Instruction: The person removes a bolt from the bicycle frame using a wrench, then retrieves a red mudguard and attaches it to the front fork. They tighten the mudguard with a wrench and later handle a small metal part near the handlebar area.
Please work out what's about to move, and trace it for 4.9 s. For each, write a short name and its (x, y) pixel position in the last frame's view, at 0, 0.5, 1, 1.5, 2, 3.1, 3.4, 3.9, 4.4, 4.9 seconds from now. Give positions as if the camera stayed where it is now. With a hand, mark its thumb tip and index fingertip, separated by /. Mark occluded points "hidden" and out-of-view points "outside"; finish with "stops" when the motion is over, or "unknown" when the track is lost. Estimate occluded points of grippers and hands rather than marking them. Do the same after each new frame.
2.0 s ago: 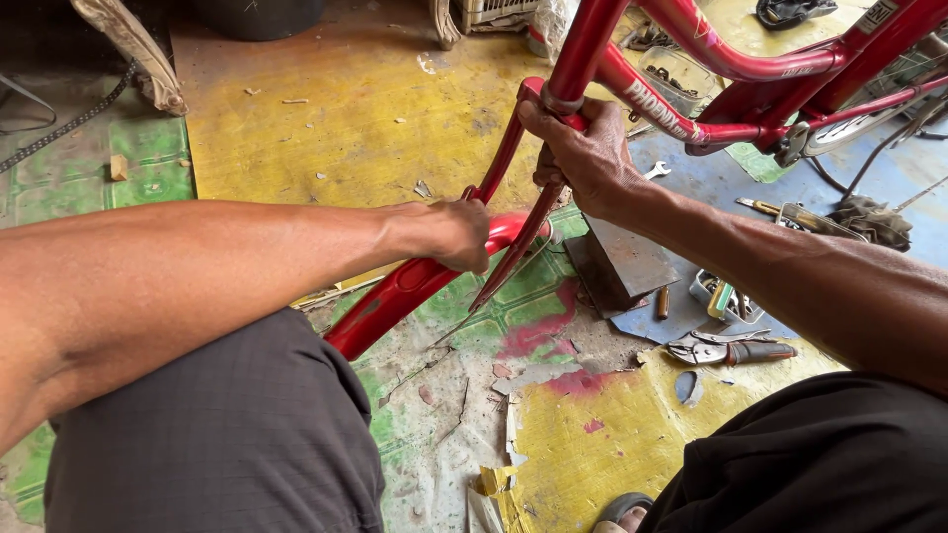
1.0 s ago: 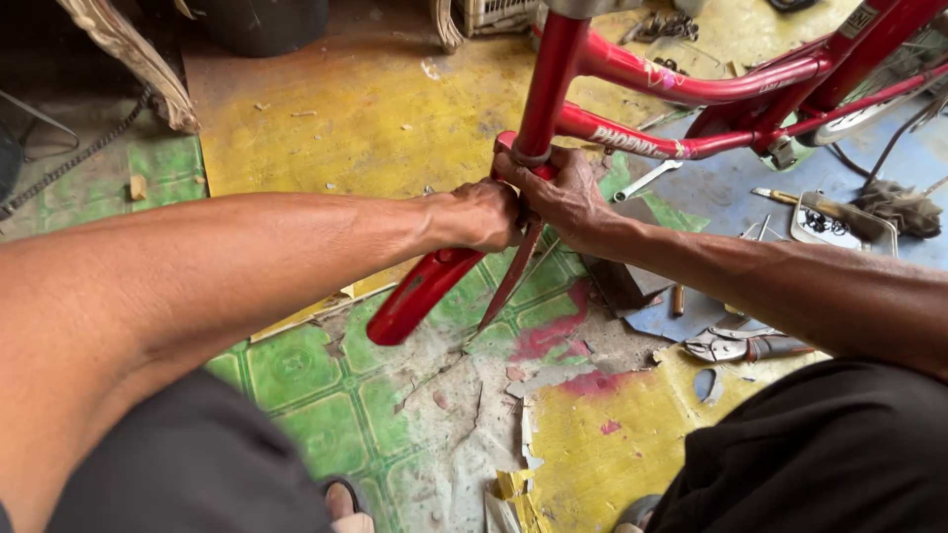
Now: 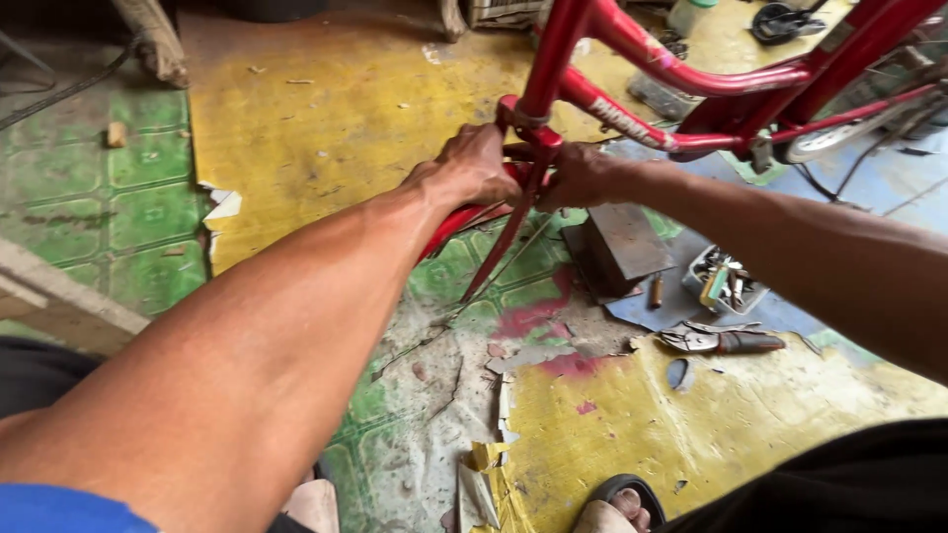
red front mudguard: (481, 212) (471, 208) (482, 164) (481, 161) (484, 164) (490, 171) stops
left hand: (528, 194)/(500, 144) (510, 163)/(528, 179) (501, 143)/(510, 139) (502, 136)/(518, 123) (505, 137)/(519, 133) (508, 150)/(506, 156) (501, 154)/(498, 162) stops
right hand: (534, 212)/(503, 162) (511, 199)/(497, 167) (538, 170)/(534, 156) (544, 159)/(542, 153) (544, 162)/(543, 155) (552, 164)/(551, 159) (549, 166)/(546, 161) (559, 199)/(595, 148) (601, 278)/(640, 220) (545, 184)/(542, 161)

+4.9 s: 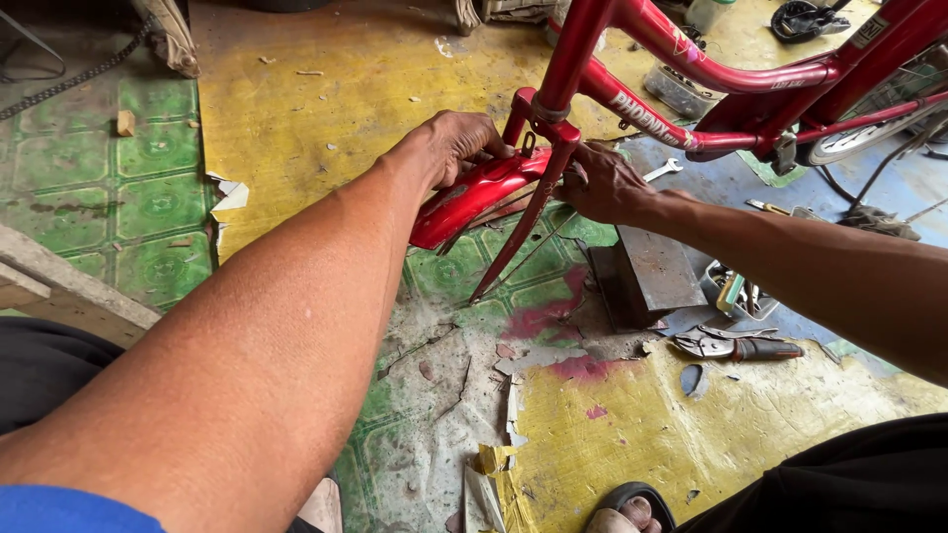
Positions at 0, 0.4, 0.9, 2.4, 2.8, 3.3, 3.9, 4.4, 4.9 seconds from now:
red front mudguard: (501, 175) (507, 167) (498, 152) (504, 145) (501, 146) (501, 143) (501, 151) (502, 160) (508, 164)
left hand: (515, 151)/(512, 157) (525, 148)/(521, 149) (514, 129)/(516, 135) (519, 131)/(533, 129) (517, 129)/(527, 134) (521, 117)/(513, 122) (554, 136)/(549, 109) (574, 135)/(552, 110) (595, 147)/(556, 119)
right hand: (558, 181)/(555, 158) (586, 147)/(588, 150) (575, 150)/(566, 125) (582, 105)/(574, 112) (570, 105)/(567, 107) (573, 104)/(565, 105) (572, 105)/(554, 123) (577, 95)/(564, 119) (593, 221)/(599, 165)

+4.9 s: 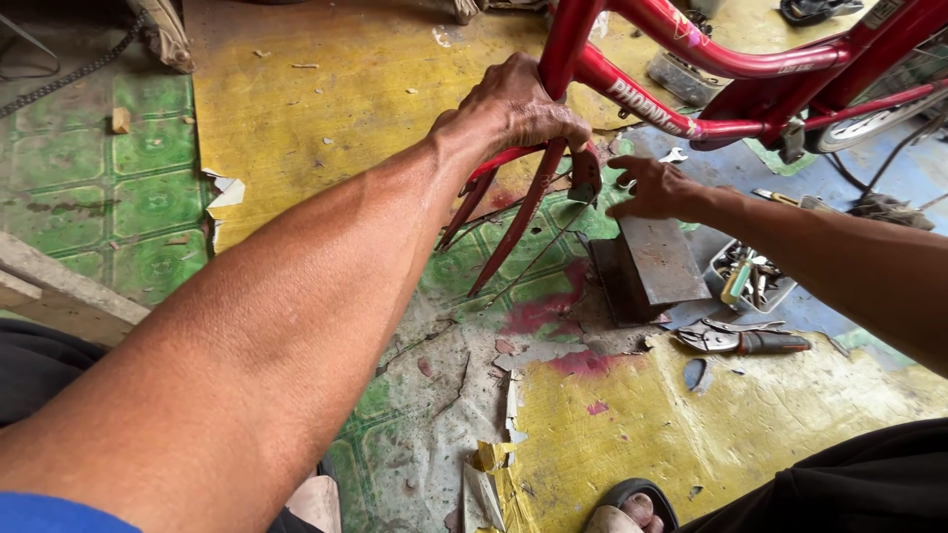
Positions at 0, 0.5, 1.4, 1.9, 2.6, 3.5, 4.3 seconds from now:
left hand: (596, 137)/(556, 109) (590, 153)/(554, 126) (602, 152)/(561, 119) (596, 146)/(560, 115) (564, 142)/(535, 117) stops
right hand: (595, 213)/(601, 155) (575, 221)/(573, 178) (585, 197)/(584, 199) (597, 189)/(599, 200) (639, 196)/(643, 192) (638, 188)/(641, 190) (647, 197)/(646, 192)

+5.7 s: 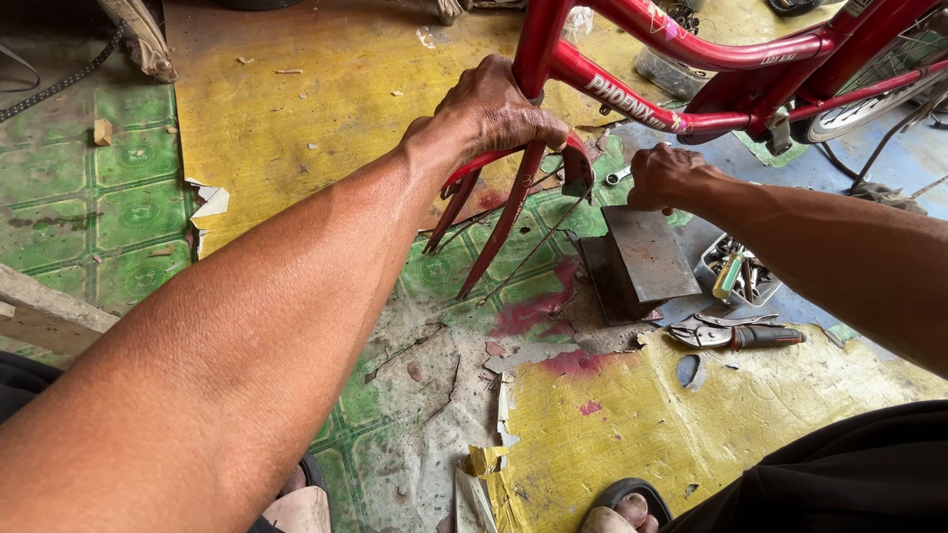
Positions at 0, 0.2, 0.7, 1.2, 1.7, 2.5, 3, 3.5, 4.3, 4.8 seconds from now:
red front mudguard: (489, 157) (486, 158) (483, 161) (481, 163) (484, 161) (477, 169) (481, 168) (476, 175) (475, 156) (482, 134)
left hand: (560, 144)/(530, 124) (559, 143)/(529, 124) (574, 135)/(535, 113) (546, 142)/(508, 127) (538, 143)/(513, 122) (539, 156)/(513, 126) (570, 162)/(551, 119) (532, 61)/(568, 77) (517, 138)/(498, 96) (536, 28)/(523, 38)
right hand: (633, 193)/(630, 186) (634, 193)/(633, 186) (572, 177)/(578, 189) (511, 185)/(510, 196) (502, 183)/(506, 192) (549, 172)/(559, 143) (549, 173)/(546, 125) (548, 179)/(535, 163) (546, 176)/(551, 115) (563, 163)/(554, 138)

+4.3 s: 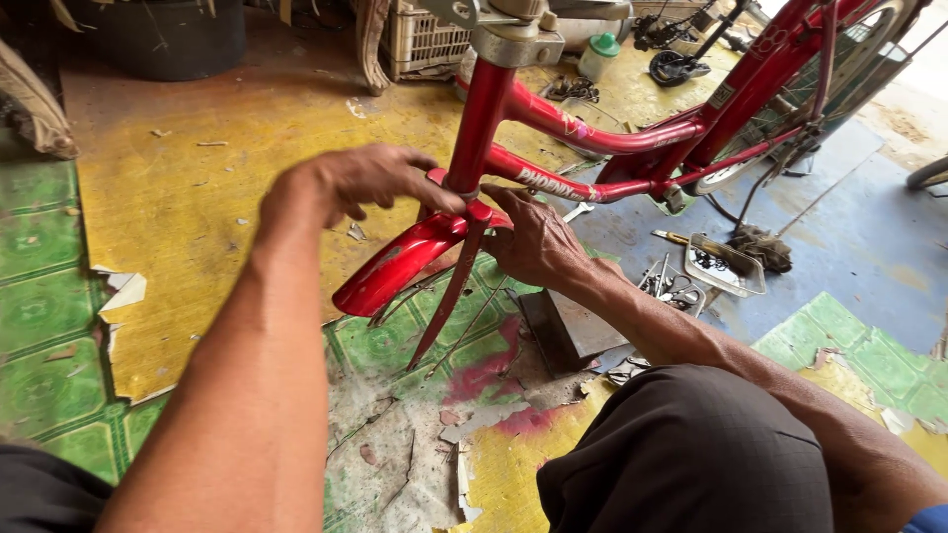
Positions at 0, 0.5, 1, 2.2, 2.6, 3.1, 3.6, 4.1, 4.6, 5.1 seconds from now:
left hand: (455, 211)/(432, 166) (464, 110)/(453, 118) (427, 146)/(421, 159) outside outside outside outside outside outside outside
right hand: (484, 238)/(483, 183) (498, 227)/(488, 204) (531, 302)/(523, 288) unknown

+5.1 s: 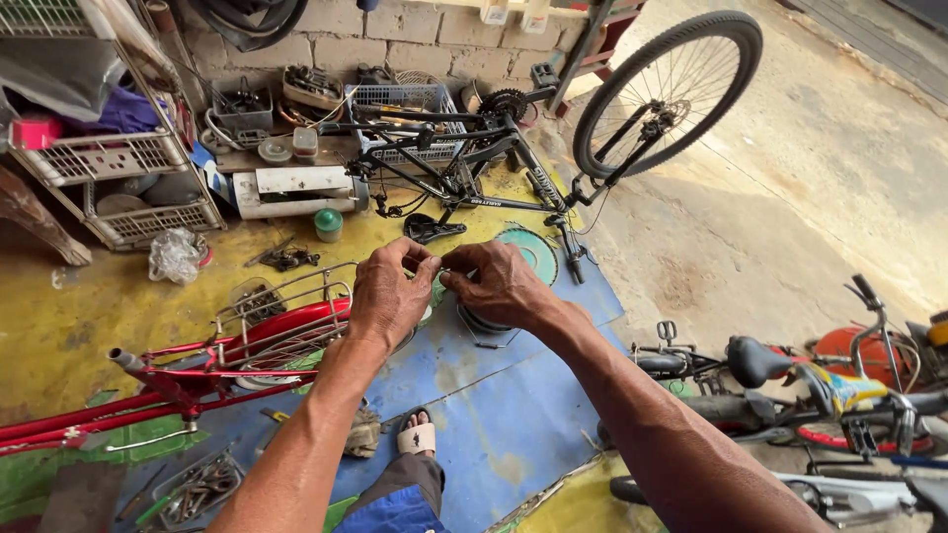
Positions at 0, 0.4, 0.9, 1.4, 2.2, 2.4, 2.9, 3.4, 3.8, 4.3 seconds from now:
small metal bolt: (441, 269) (448, 241) (408, 241) (379, 245) (321, 267) (305, 267) (286, 289) (280, 302) (277, 309) hidden
left hand: (440, 260)/(429, 260) (441, 252)/(429, 262) (386, 258)/(376, 274) (366, 264)/(359, 281) (320, 272)/(311, 286) (305, 265)/(298, 277) (298, 278)/(285, 286) (289, 285)/(276, 295) (292, 279)/(276, 291) (294, 291)/(276, 305)
right hand: (446, 276)/(444, 264) (456, 243)/(457, 236) (416, 230)/(413, 233) (379, 234)/(379, 236) (320, 258)/(319, 260) (301, 269)/(303, 270) (287, 290)/(285, 295) (278, 308)/(280, 309) (277, 313)/(272, 312) (279, 332)/(266, 327)

